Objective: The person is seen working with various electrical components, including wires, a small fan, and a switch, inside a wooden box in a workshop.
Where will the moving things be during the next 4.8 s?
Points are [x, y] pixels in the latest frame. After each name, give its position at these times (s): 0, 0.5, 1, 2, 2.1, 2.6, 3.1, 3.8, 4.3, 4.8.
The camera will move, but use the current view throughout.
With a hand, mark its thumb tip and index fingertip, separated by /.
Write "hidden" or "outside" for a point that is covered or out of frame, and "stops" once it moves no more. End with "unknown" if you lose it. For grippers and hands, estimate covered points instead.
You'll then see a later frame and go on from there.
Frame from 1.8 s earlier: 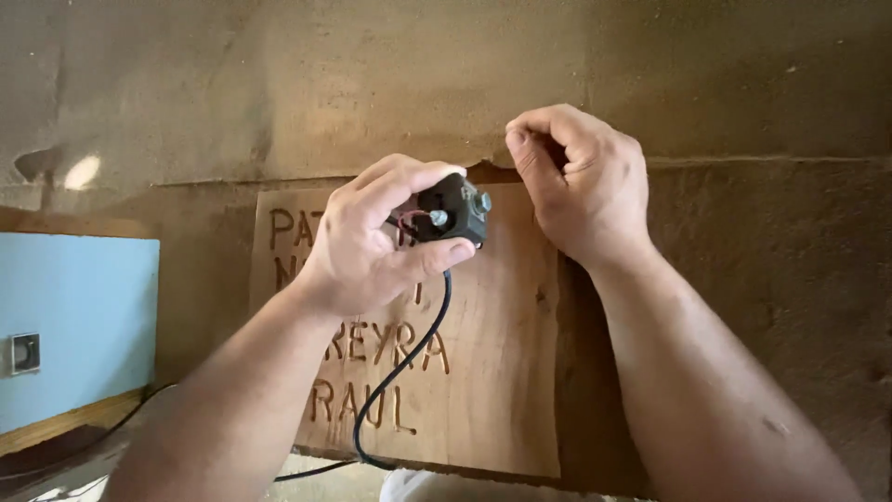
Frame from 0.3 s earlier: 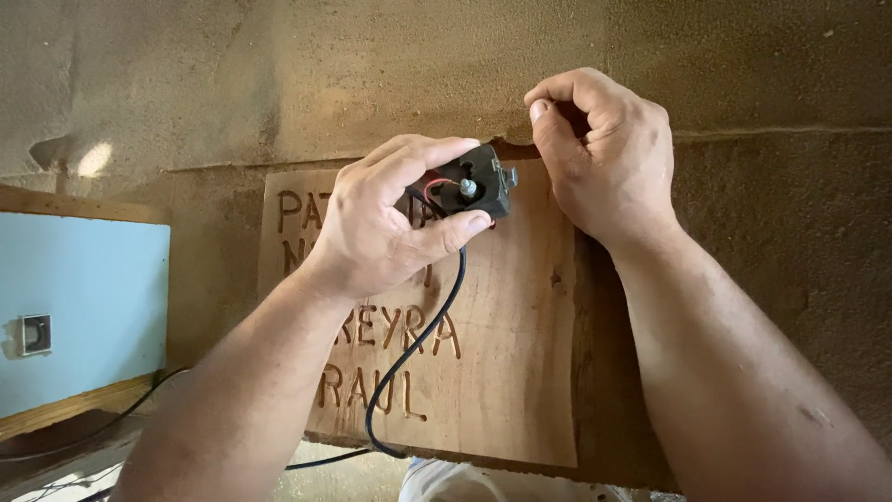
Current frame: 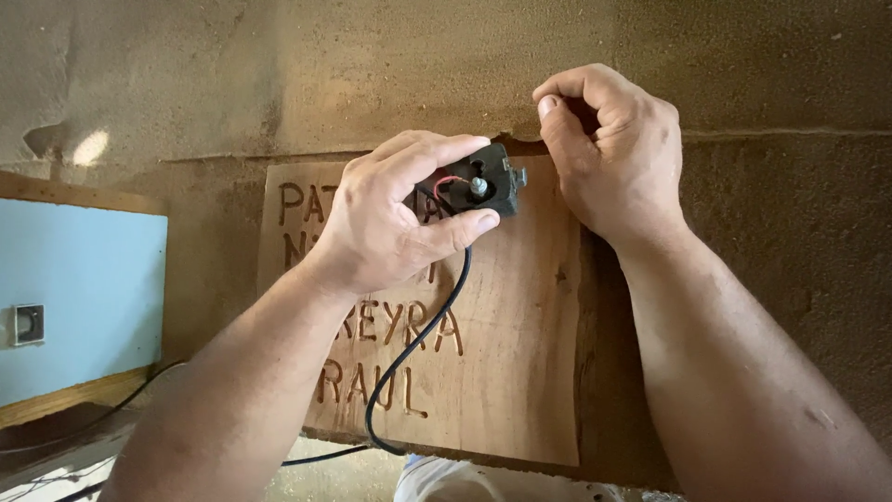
black corded wood-burning tool: [479, 184] [483, 186] [484, 180] [475, 158] [476, 158] [480, 164] [488, 181] [479, 164] stops
left hand: [491, 215]/[482, 141] [495, 220]/[485, 145] [496, 215]/[484, 140] [488, 192]/[470, 117] [488, 192]/[471, 117] [493, 201]/[476, 121] [497, 221]/[486, 137] [489, 202]/[472, 121] [487, 199]/[471, 119] [488, 204]/[474, 127]

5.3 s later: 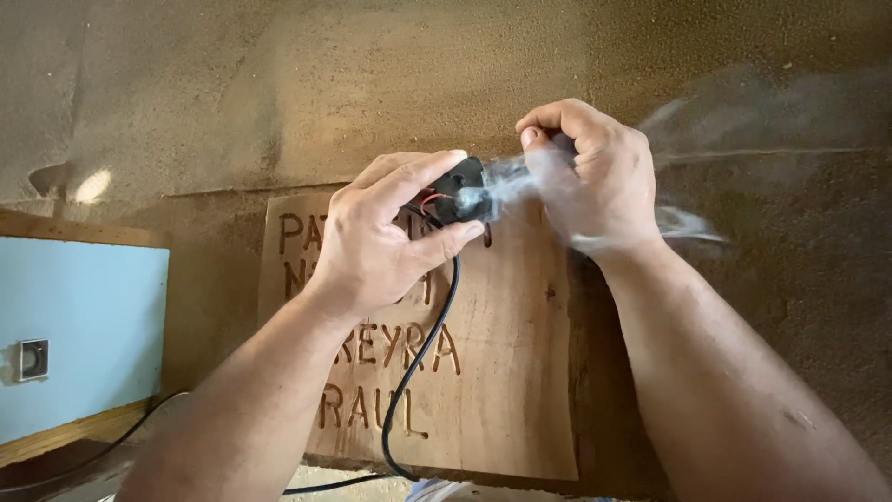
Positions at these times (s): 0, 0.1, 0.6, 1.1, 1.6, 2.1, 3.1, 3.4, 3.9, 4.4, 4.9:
black corded wood-burning tool: [463, 194] [462, 195] [458, 192] [450, 189] [450, 201] [449, 218] [453, 192] [442, 194] [434, 203] [438, 208] [448, 217]
left hand: [476, 230]/[458, 157] [475, 230]/[458, 160] [475, 224]/[455, 157] [464, 223]/[442, 152] [463, 232]/[447, 162] [462, 249]/[453, 182] [465, 228]/[447, 155] [453, 223]/[433, 152] [444, 231]/[430, 162] [452, 239]/[438, 169] [459, 245]/[449, 180]

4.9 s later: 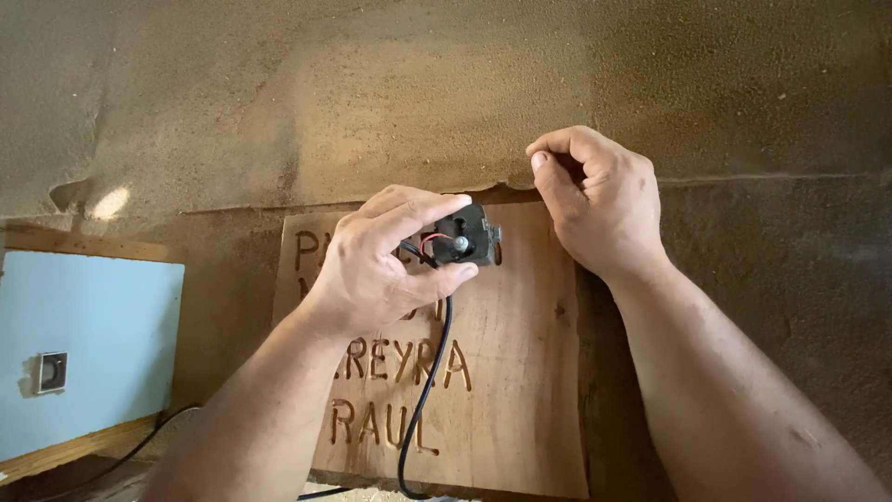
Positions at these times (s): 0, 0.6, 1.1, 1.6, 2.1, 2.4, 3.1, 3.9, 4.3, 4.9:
black corded wood-burning tool: [461, 237] [466, 230] [466, 222] [469, 218] [419, 202] [422, 240] [443, 247] [432, 237] [418, 235] [430, 247]
left hand: [471, 264]/[463, 203] [476, 259]/[466, 192] [478, 246]/[468, 186] [481, 243]/[467, 179] [426, 231]/[405, 167] [432, 271]/[414, 207] [456, 273]/[432, 209] [436, 267]/[416, 208] [430, 267]/[397, 203] [450, 277]/[425, 214]

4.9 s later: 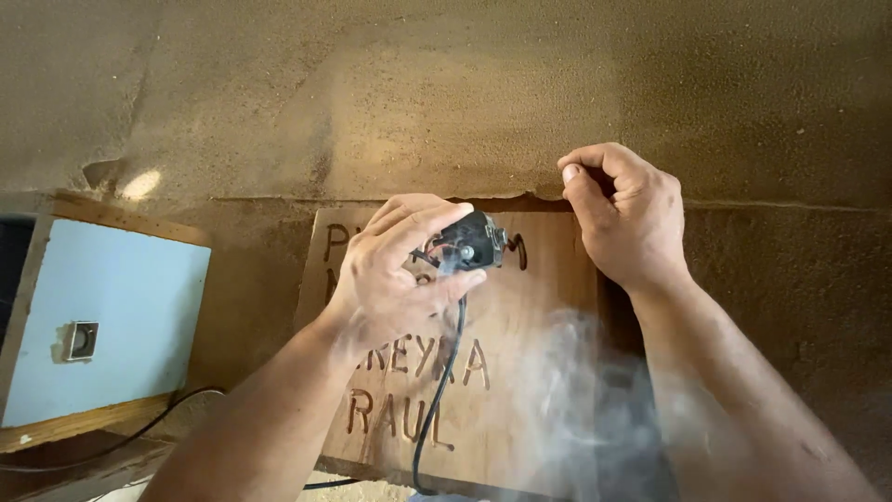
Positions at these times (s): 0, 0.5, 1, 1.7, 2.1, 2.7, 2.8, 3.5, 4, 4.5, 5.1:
black corded wood-burning tool: [468, 244] [474, 243] [451, 227] [458, 231] [456, 228] [450, 216] [447, 215] [439, 215] [447, 230] [448, 229] [446, 219]
left hand: [484, 275]/[467, 212] [485, 274]/[470, 214] [455, 252]/[445, 198] [469, 259]/[457, 204] [467, 255]/[452, 200] [460, 244]/[443, 188] [459, 240]/[442, 187] [445, 239]/[437, 189] [455, 253]/[448, 204] [455, 255]/[450, 202] [457, 245]/[444, 191]

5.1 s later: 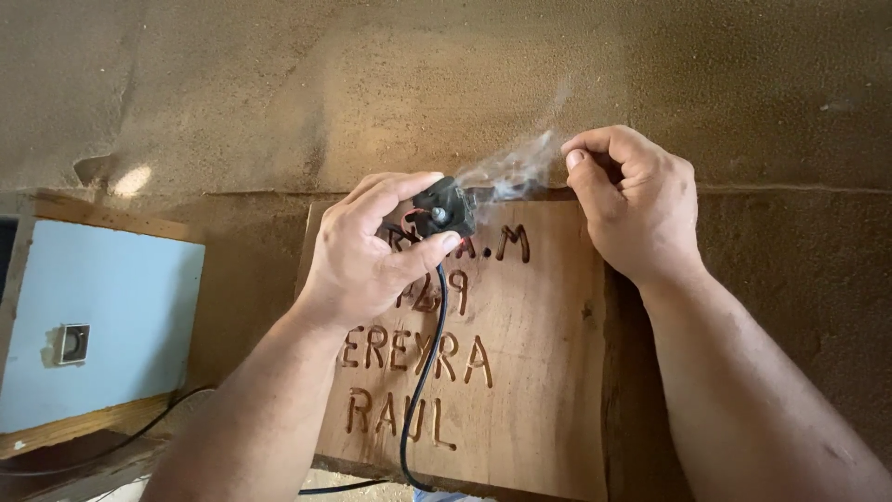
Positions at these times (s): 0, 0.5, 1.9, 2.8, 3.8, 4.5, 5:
black corded wood-burning tool: [442, 211] [441, 205] [449, 223] [408, 200] [420, 228] [424, 218] [426, 212]
left hand: [454, 239]/[439, 181] [453, 233]/[434, 171] [459, 251]/[445, 188] [412, 227]/[406, 171] [435, 255]/[420, 195] [437, 246]/[417, 184] [438, 240]/[418, 179]

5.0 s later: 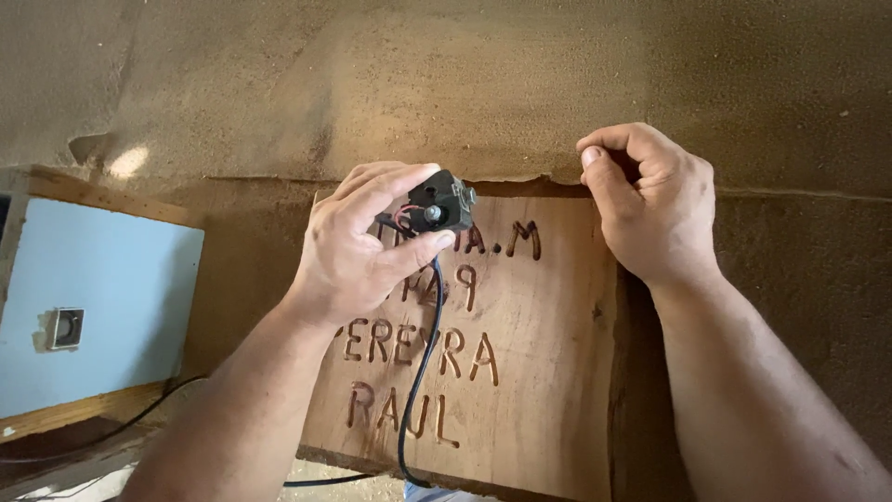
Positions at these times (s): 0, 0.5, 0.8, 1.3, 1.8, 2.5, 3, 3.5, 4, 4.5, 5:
black corded wood-burning tool: [439, 205] [441, 208] [442, 214] [440, 223] [417, 196] [422, 201] [419, 204] [419, 210] [424, 219] [434, 222] [425, 218]
left hand: [449, 234]/[432, 171] [453, 236]/[436, 173] [453, 244]/[438, 180] [447, 249]/[438, 186] [424, 223]/[405, 164] [431, 224]/[413, 169] [430, 227]/[411, 171] [430, 231]/[413, 176] [437, 242]/[423, 186] [444, 246]/[428, 189] [435, 240]/[423, 186]

